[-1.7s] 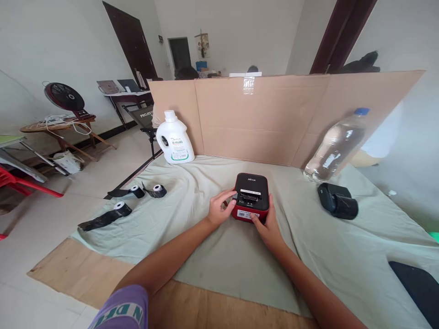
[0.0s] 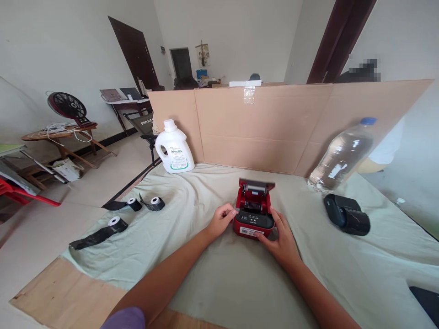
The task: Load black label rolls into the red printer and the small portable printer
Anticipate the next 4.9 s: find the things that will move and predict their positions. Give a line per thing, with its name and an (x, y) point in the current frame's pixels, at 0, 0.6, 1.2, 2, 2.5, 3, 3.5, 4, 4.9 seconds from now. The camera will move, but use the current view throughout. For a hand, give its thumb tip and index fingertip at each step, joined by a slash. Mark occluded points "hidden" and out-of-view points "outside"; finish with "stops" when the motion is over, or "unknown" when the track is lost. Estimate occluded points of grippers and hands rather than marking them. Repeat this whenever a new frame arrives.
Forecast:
red and black label printer: (254, 214) (254, 211) (252, 212) (250, 207) (249, 207) (249, 207) (253, 204) (256, 202) (256, 207)
black label roll with short tail: hidden hidden hidden (184, 184) (163, 191) (172, 188) stops
black label roll with white core: (156, 204) (156, 204) (156, 204) (156, 204) (156, 204) (155, 202) (197, 215) (255, 209) (253, 214)
left hand: (237, 210)/(234, 217) (237, 210)/(239, 214) (236, 211)/(241, 212) stops
right hand: (259, 230)/(270, 205) (268, 201)/(263, 196) (258, 206)/(250, 207) (180, 186)/(182, 178) (166, 191)/(155, 181) (158, 207)/(154, 203) (205, 212)/(196, 206) (256, 203)/(249, 197) (269, 175)/(269, 179)

